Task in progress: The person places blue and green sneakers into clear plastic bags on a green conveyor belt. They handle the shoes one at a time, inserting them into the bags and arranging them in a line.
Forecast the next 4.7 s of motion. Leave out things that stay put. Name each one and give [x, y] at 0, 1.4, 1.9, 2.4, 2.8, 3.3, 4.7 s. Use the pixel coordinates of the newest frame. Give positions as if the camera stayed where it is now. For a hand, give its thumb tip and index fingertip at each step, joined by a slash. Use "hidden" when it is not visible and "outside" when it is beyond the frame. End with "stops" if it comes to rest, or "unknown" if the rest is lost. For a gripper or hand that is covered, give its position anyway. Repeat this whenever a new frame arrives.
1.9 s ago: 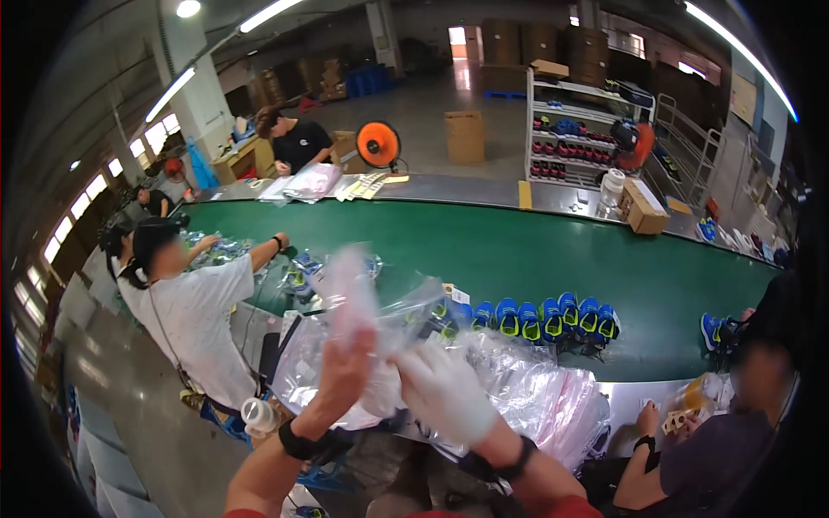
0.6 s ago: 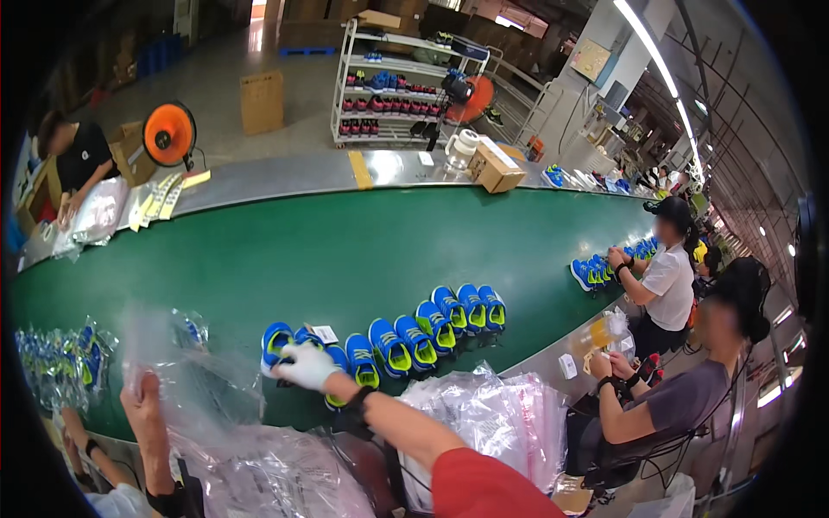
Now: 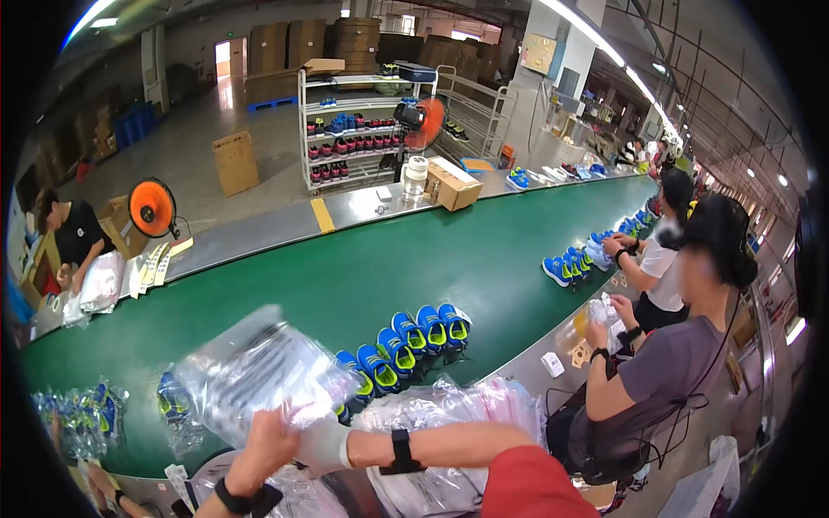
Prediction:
bundle of clear plastic bags: [259, 369] [224, 391] [308, 420] [149, 380] [151, 396] [161, 390] [226, 367]
pair of blue and green sneakers: [291, 388] hidden [205, 408] stops
pair of blue and green sneakers: [338, 385] [338, 385] [312, 395] [287, 405] [292, 408] [282, 399] [276, 375]
clear plastic bag: [291, 386] hidden [204, 406] stops
clear plastic bag: hidden [261, 402] [339, 446] [204, 415] [204, 425] [210, 423] [263, 392]
left hand: [287, 421]/[297, 406] [188, 394]/[199, 384] [325, 498]/[328, 489] [154, 400]/[154, 397] [158, 419]/[161, 422] [166, 413]/[169, 412] [235, 406]/[236, 402]
right hand: [311, 475]/[302, 454] [303, 407]/[306, 407] [277, 428]/[270, 417] [278, 412]/[279, 398] [295, 444]/[282, 421] [283, 430]/[284, 419] [251, 397]/[257, 375]

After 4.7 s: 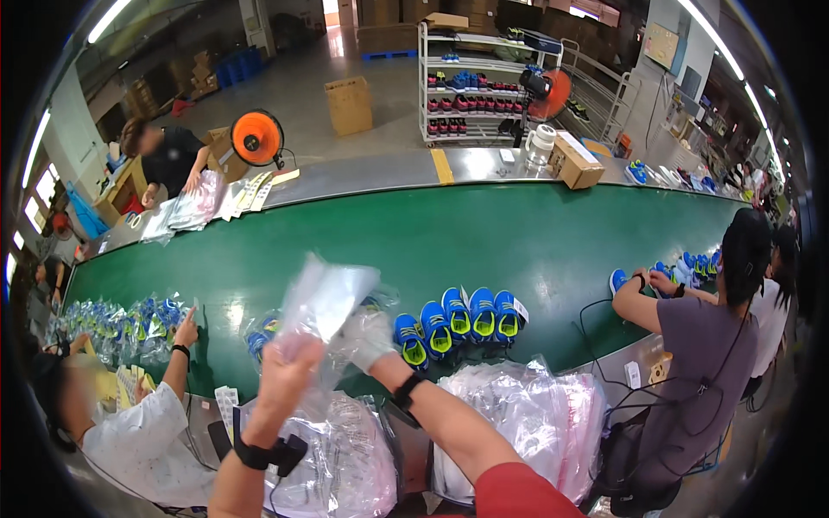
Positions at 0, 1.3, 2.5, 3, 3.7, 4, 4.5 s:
bundle of clear plastic bags: [321, 304] [333, 319] [239, 336] [351, 299] [403, 336] [345, 331] [301, 315]
pair of blue and green sneakers: [365, 321] hidden [292, 323] stops
pair of blue and green sneakers: [405, 341] hidden [370, 342] [384, 353] [381, 339] [381, 334] [343, 316]
clear plastic bag: [350, 337] hidden [287, 338] stops
clear plastic bag: hidden [382, 344] [286, 363] [370, 332] [419, 359] [367, 345] [338, 318]
left hand: [319, 347]/[321, 343] [312, 333]/[307, 322] [243, 352]/[245, 349] [353, 330]/[362, 317] [415, 406]/[421, 390] [323, 380]/[327, 367] [282, 336]/[287, 337]
right hand: [333, 339]/[345, 317] [432, 373]/[433, 352] [357, 369]/[368, 361] [385, 387]/[399, 376] [395, 400]/[393, 392] [325, 367]/[318, 361] [322, 370]/[328, 361]

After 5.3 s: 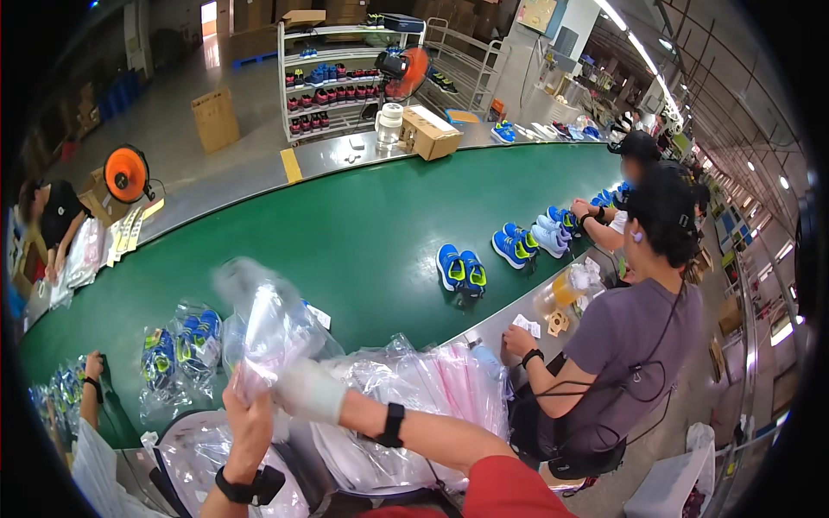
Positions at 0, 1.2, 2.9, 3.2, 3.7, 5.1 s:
bundle of clear plastic bags: [263, 324] [134, 354] [279, 359] [220, 335] [180, 355] [165, 368]
pair of blue and green sneakers: [257, 324] [257, 324] hidden [258, 344] [173, 351] [173, 351]
clear plastic bag: [285, 343] [169, 386] [303, 377] [256, 349] [175, 356] [175, 356]
clear plastic bag: hidden hidden hidden hidden [170, 404] [181, 391]
left hand: [264, 382]/[269, 367] [121, 365]/[124, 362] [268, 414]/[272, 401] [226, 386]/[226, 375] [176, 369]/[186, 372] [169, 414]/[168, 403]
right hand: [293, 406]/[285, 392] [210, 383]/[203, 378] [276, 401]/[284, 388] [241, 386]/[246, 372] [197, 387]/[203, 393] [217, 416]/[203, 392]

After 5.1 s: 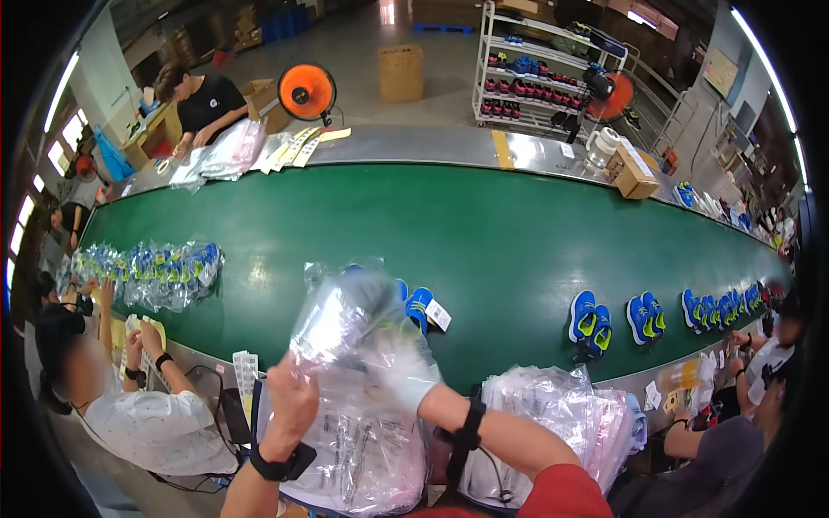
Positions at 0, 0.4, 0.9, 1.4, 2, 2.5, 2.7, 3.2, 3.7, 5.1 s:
bundle of clear plastic bags: [330, 317] [268, 293] [311, 300] [518, 302] [553, 358] [516, 284] [437, 295] [494, 298] [545, 348] [539, 279]
pair of blue and green sneakers: [412, 308] [412, 308] [422, 320] [523, 391] [472, 342] [438, 309] [427, 298] stops
pair of blue and green sneakers: [591, 324] [591, 324] [591, 324] [591, 324] [591, 324] [591, 324] [591, 324] [591, 324] [591, 324] [617, 339]
clear plastic bag: [369, 363] [317, 346] [353, 349] [510, 336] [535, 376] [482, 308] [429, 303] stops
clear plastic bag: hidden hidden hidden hidden hidden hidden hidden [538, 341] [562, 356] [540, 334]
left hand: [312, 367]/[316, 355] [268, 331]/[269, 322] [309, 328]/[313, 318] [533, 332]/[541, 320] [544, 420]/[550, 416] [499, 336]/[491, 333] [433, 310]/[430, 309] [468, 295]/[469, 293] [508, 408]/[518, 408] [539, 294]/[538, 293]
right hand: [362, 382]/[358, 353] [388, 326]/[396, 309] [426, 325]/[432, 324] [505, 411]/[515, 390] [529, 398]/[524, 382] [465, 308]/[472, 289] [462, 357]/[468, 340] [582, 348]/[589, 346] [533, 354]/[531, 331] [651, 357]/[633, 339]

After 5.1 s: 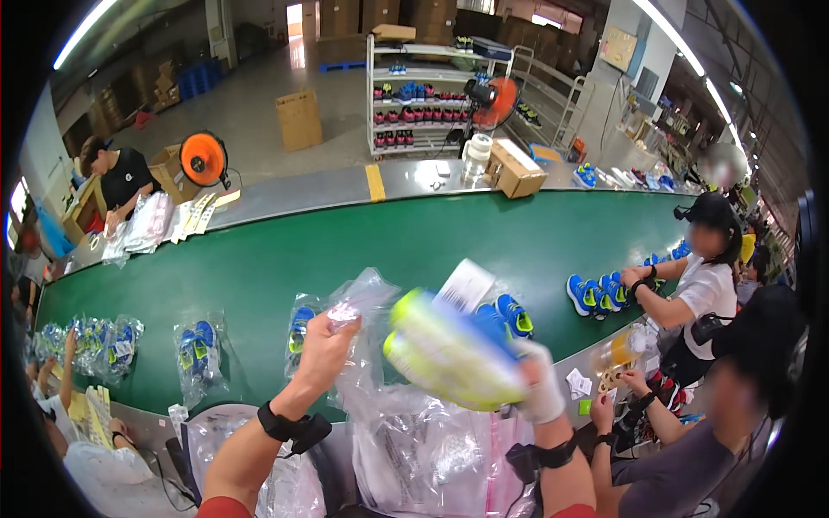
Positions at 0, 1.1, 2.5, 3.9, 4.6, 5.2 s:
bundle of clear plastic bags: [356, 304] [410, 289] [375, 287] [374, 310] [430, 330] [412, 341]
pair of blue and green sneakers: [453, 350] [406, 327] [357, 358] stops
pair of blue and green sneakers: [505, 321] [505, 321] [505, 321] [405, 388] [405, 341] [405, 311]
clear plastic bag: [363, 356] [415, 328] [356, 366] stops
clear plastic bag: hidden hidden [374, 349] [390, 357] [410, 330] [404, 314]
left hand: [356, 319]/[362, 318] [378, 316]/[374, 322] [368, 312]/[364, 316] [408, 334]/[411, 332] [418, 374]/[420, 373] [397, 328]/[404, 329]
right hand: [498, 362]/[483, 345] [372, 358]/[371, 340] [443, 339]/[436, 330] [398, 443]/[408, 426] [396, 345]/[399, 333] [418, 368]/[411, 367]

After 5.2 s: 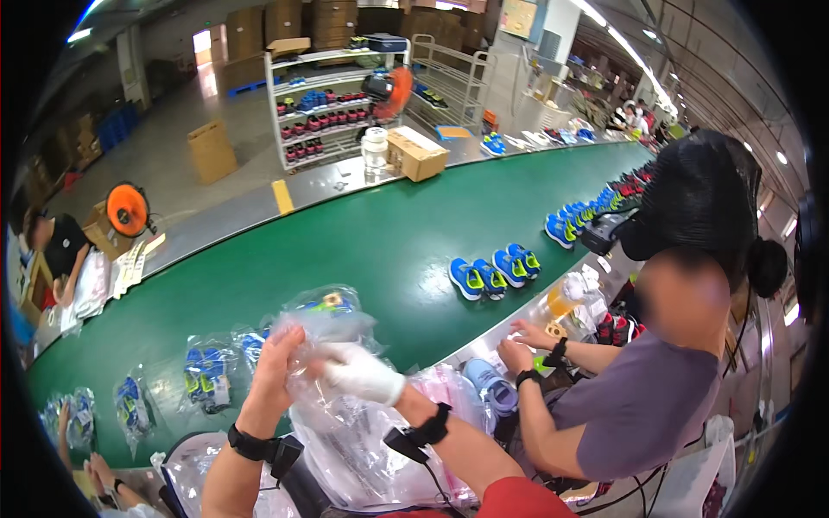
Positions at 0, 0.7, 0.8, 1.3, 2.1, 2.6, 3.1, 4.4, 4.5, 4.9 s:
bundle of clear plastic bags: [311, 339] [369, 410] [345, 396] [259, 302] [336, 292] [318, 281] [325, 338] [346, 353] [320, 347] [361, 323]
pair of blue and green sneakers: [477, 278] [477, 278] [477, 278] [477, 278] [463, 288] [462, 253] [379, 390] [390, 397] [377, 394] hidden
clear plastic bag: [326, 376] [383, 428] [368, 382] [316, 362] [366, 347] [362, 332] [343, 371] [362, 390] [340, 385] [368, 343]
left hand: [293, 329]/[301, 329] [398, 486]/[410, 481] [364, 475]/[375, 466] [259, 316]/[265, 314] [320, 309]/[322, 314] [318, 293]/[322, 289] [375, 361]/[382, 351] [363, 385]/[365, 378] [381, 377]/[382, 375] [367, 381]/[370, 368]
right hand: [317, 365]/[318, 366] [348, 395]/[346, 387] [350, 395]/[347, 386] [386, 324]/[375, 314] [463, 308]/[468, 298] [485, 293]/[475, 263] [384, 419]/[380, 402] [364, 415]/[360, 408] [347, 425]/[339, 416] [343, 349]/[337, 335]

